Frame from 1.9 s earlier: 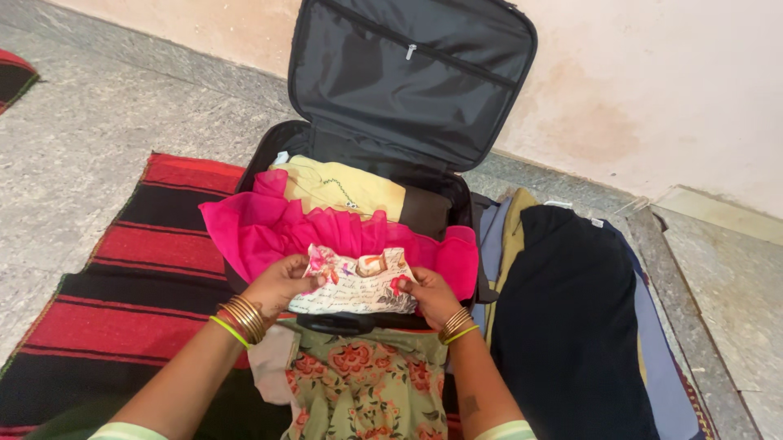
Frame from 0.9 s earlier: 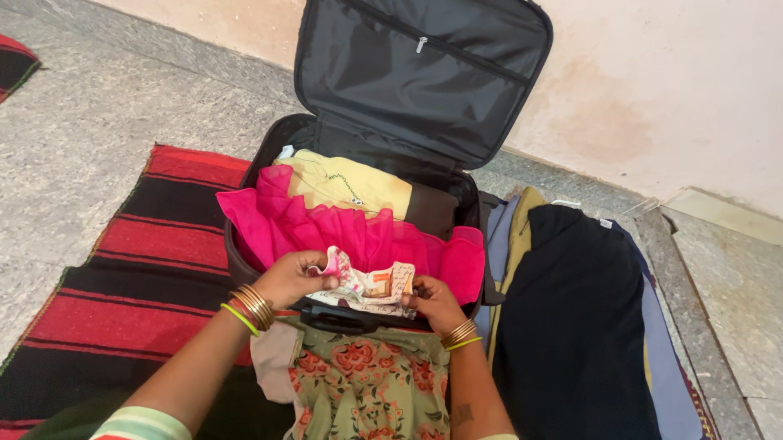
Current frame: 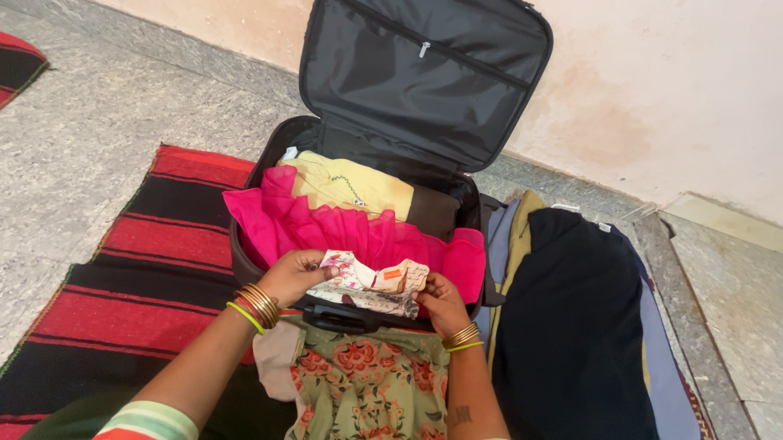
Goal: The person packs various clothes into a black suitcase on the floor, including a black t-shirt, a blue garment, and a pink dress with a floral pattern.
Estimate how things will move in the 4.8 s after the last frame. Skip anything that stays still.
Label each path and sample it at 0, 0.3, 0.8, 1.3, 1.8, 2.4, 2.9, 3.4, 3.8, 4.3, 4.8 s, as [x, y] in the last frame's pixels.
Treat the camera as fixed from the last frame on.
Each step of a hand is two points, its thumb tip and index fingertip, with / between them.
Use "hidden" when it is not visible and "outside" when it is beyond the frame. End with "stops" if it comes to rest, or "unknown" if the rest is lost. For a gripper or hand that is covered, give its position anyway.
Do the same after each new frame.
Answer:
left hand: [335, 271]/[343, 272] [336, 270]/[343, 270] [337, 271]/[344, 275] [337, 266]/[343, 276] [336, 258]/[336, 277] [339, 273]/[343, 266] [333, 260]/[340, 256] [321, 252]/[331, 245] [320, 252]/[331, 243] [318, 250]/[329, 243] [332, 272]/[330, 239]
right hand: [416, 296]/[414, 280] [413, 294]/[413, 282] [412, 291]/[407, 286] [421, 281]/[406, 283] [413, 288]/[405, 279] [419, 280]/[413, 277] [423, 278]/[415, 274] [403, 298]/[410, 261] [410, 294]/[420, 255] [400, 300]/[394, 290] [425, 281]/[416, 274]

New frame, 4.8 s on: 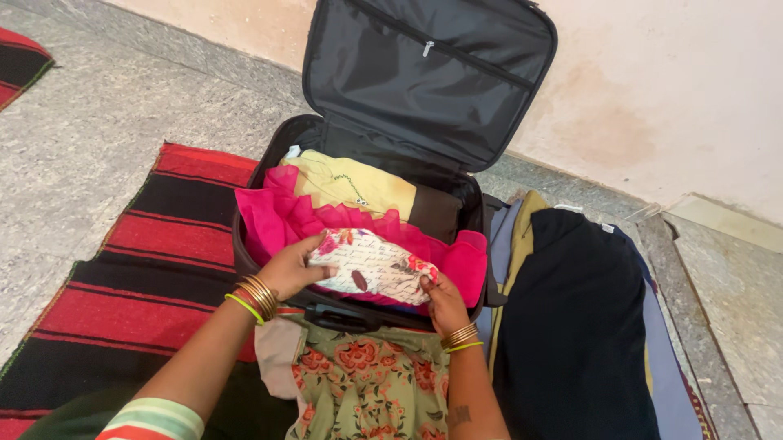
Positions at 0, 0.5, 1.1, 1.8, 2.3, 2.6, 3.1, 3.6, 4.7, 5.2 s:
pink dress with floral bodice: [365, 257] [368, 265] [364, 266] [365, 264] [365, 263] [369, 268] [367, 269] [363, 271] [371, 271] [374, 279]
left hand: [333, 270]/[332, 237] [335, 272]/[340, 233] [313, 249]/[326, 235] [307, 256]/[321, 232] [320, 264]/[320, 220] [329, 286]/[341, 231] [324, 260]/[330, 228] [321, 254]/[321, 228] [333, 281]/[354, 243] [339, 283]/[356, 256]
right hand: [426, 280]/[417, 273] [438, 271]/[425, 263] [432, 288]/[423, 270] [424, 289]/[426, 259] [407, 301]/[401, 284] [422, 281]/[420, 264] [418, 284]/[411, 275] [409, 312]/[402, 290] [429, 278]/[424, 265] [435, 288]/[425, 277]

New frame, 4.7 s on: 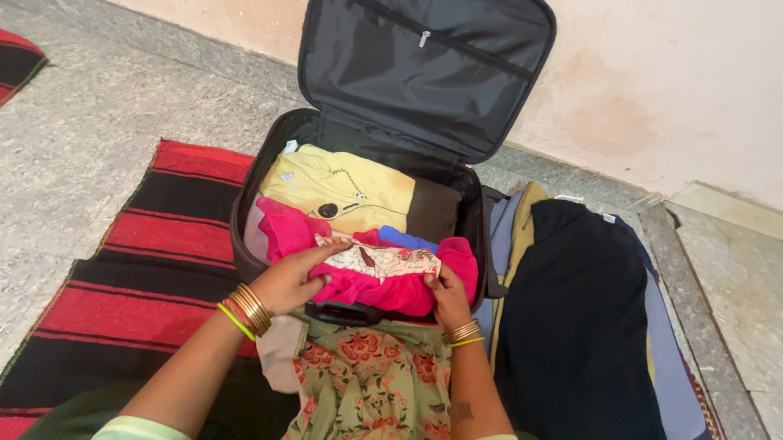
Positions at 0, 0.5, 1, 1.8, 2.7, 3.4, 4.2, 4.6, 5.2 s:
pink dress with floral bodice: [368, 269] [372, 278] [399, 304] [592, 397] [598, 398] [589, 386] [579, 321] stops
left hand: [331, 280]/[350, 241] [336, 282]/[353, 255] [352, 337]/[386, 319] [481, 399]/[569, 364] [518, 369]/[581, 342] [541, 381]/[575, 357] [530, 315]/[539, 269] [481, 391]/[494, 381] [500, 419]/[512, 393]
right hand: [427, 275]/[422, 262] [433, 285]/[424, 274] [468, 328]/[457, 326] [679, 368]/[666, 343] [672, 378]/[653, 355] [630, 384]/[631, 380] [634, 333]/[668, 315] [613, 378]/[642, 382] [655, 404]/[665, 394]

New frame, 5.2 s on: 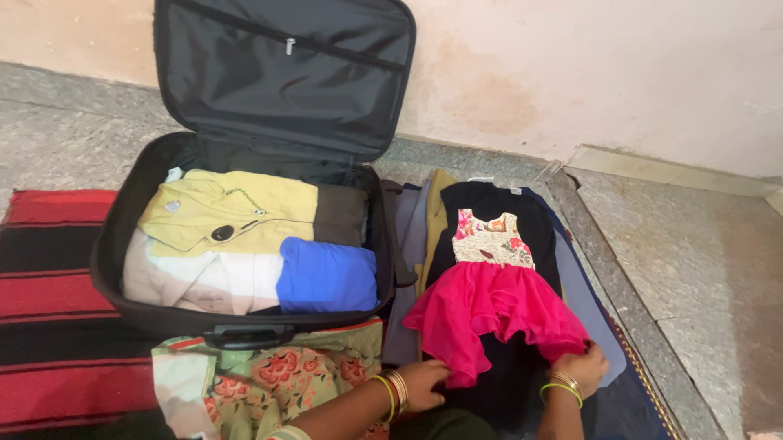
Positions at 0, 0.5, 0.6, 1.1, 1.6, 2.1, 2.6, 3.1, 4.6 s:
left hand: [442, 403]/[451, 374] [420, 414]/[423, 393] [405, 399]/[407, 379] [282, 327]/[281, 297] [265, 334]/[253, 287] [270, 335]/[255, 284] [269, 334]/[253, 287] [275, 316]/[261, 278] [275, 317]/[265, 266]
right hand: [579, 352]/[586, 341] [494, 333]/[499, 312] [472, 324]/[472, 305] [327, 318]/[325, 305] [310, 295]/[315, 299] [303, 304]/[321, 272] [305, 306]/[331, 269] [308, 303]/[331, 269] [342, 272]/[379, 262]

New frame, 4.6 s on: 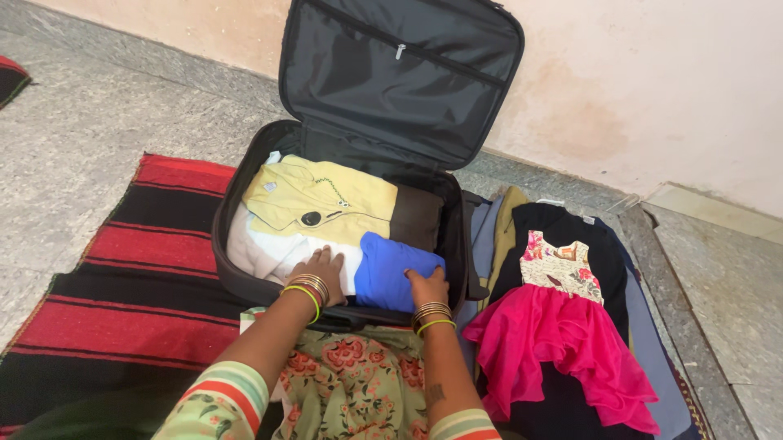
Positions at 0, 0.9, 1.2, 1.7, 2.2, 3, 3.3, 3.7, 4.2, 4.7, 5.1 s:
left hand: [343, 302]/[339, 253] [348, 301]/[341, 261] [348, 302]/[342, 262] [348, 300]/[340, 264] [349, 296]/[339, 267] [349, 297]/[339, 267] [344, 302]/[339, 266] [360, 292]/[375, 293] [341, 297]/[366, 302] [354, 296]/[361, 270] [353, 289]/[353, 261]
right hand: [407, 270]/[441, 266] [398, 283]/[441, 274] [398, 285]/[440, 275] [408, 283]/[441, 272] [413, 285]/[437, 272] [423, 278]/[438, 261] [412, 288]/[433, 261] [419, 279]/[430, 262] [410, 279]/[436, 264] [419, 266]/[445, 266] [418, 277]/[431, 273]

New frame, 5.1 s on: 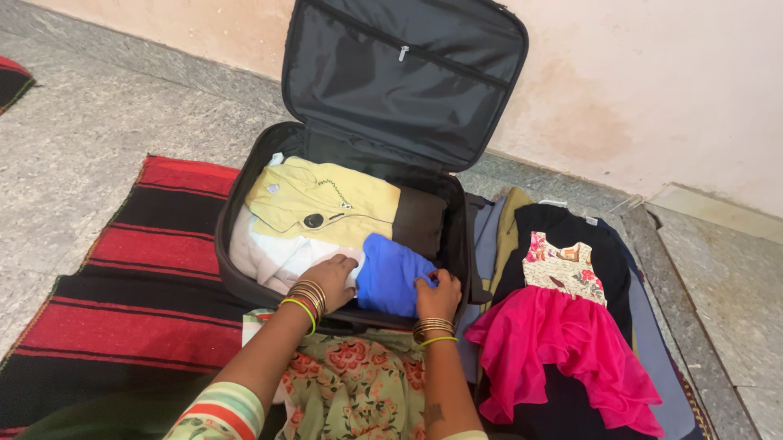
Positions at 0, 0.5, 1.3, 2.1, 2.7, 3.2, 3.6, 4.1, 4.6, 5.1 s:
folded blue garment: [394, 275] [393, 274] [391, 276] [382, 308] [382, 312] [374, 319] [376, 316] [371, 321] [371, 316] [374, 322]
left hand: [353, 292]/[354, 264] [353, 291]/[350, 271] [355, 292]/[350, 270] [363, 279]/[354, 293] [361, 300]/[371, 289] [366, 287]/[372, 280] [363, 310]/[363, 297] [358, 315]/[362, 301] [361, 279]/[359, 291] [359, 298]/[356, 289]
right hand: [419, 279]/[432, 276] [428, 277]/[442, 274] [411, 281]/[421, 274] [433, 287]/[417, 295] [394, 296]/[400, 289] [401, 321]/[404, 302] [395, 344]/[396, 321] [394, 335]/[409, 298] [392, 332]/[403, 317] [390, 364]/[394, 337]

